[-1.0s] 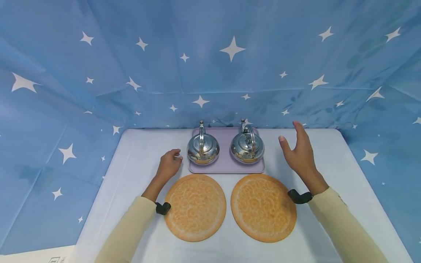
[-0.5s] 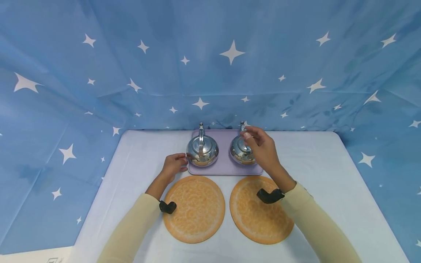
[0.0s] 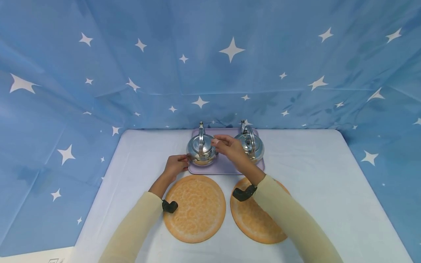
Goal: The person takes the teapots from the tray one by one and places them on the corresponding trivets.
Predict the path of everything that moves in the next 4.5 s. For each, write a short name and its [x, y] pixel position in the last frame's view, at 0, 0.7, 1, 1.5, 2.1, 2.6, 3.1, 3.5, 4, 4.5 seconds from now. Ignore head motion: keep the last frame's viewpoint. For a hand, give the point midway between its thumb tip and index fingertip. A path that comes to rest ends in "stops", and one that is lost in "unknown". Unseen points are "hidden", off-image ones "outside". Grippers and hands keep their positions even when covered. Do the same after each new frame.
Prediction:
shiny steel teapot: [202, 149] [201, 150] [201, 150] [201, 152] [201, 156] [201, 170] [198, 188] [197, 195] [196, 202] [196, 203]
right hand: [217, 139] [204, 142] [203, 144] [201, 146] [202, 152] [203, 170] [200, 189] [200, 198] [198, 205] [198, 212]

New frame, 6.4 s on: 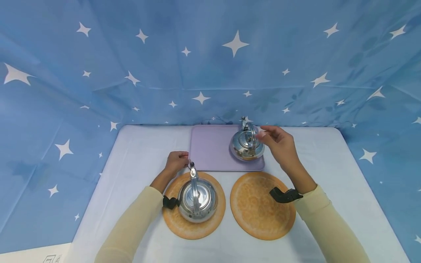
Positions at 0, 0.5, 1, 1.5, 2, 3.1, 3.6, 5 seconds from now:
shiny steel teapot: [247, 145] [247, 145] [247, 144] [246, 144] [246, 145] [248, 147] [252, 155] [264, 199]
right hand: [264, 131] [270, 127] [258, 129] [255, 130] [253, 132] [255, 133] [260, 144] [274, 198]

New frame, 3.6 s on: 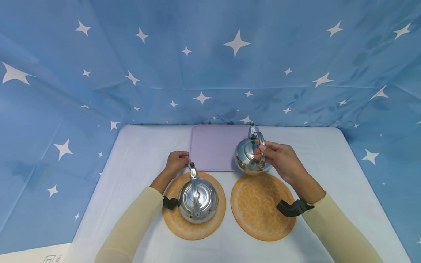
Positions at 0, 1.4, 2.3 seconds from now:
shiny steel teapot: [253, 156] [265, 200] [267, 203]
right hand: [261, 145] [275, 200] [276, 204]

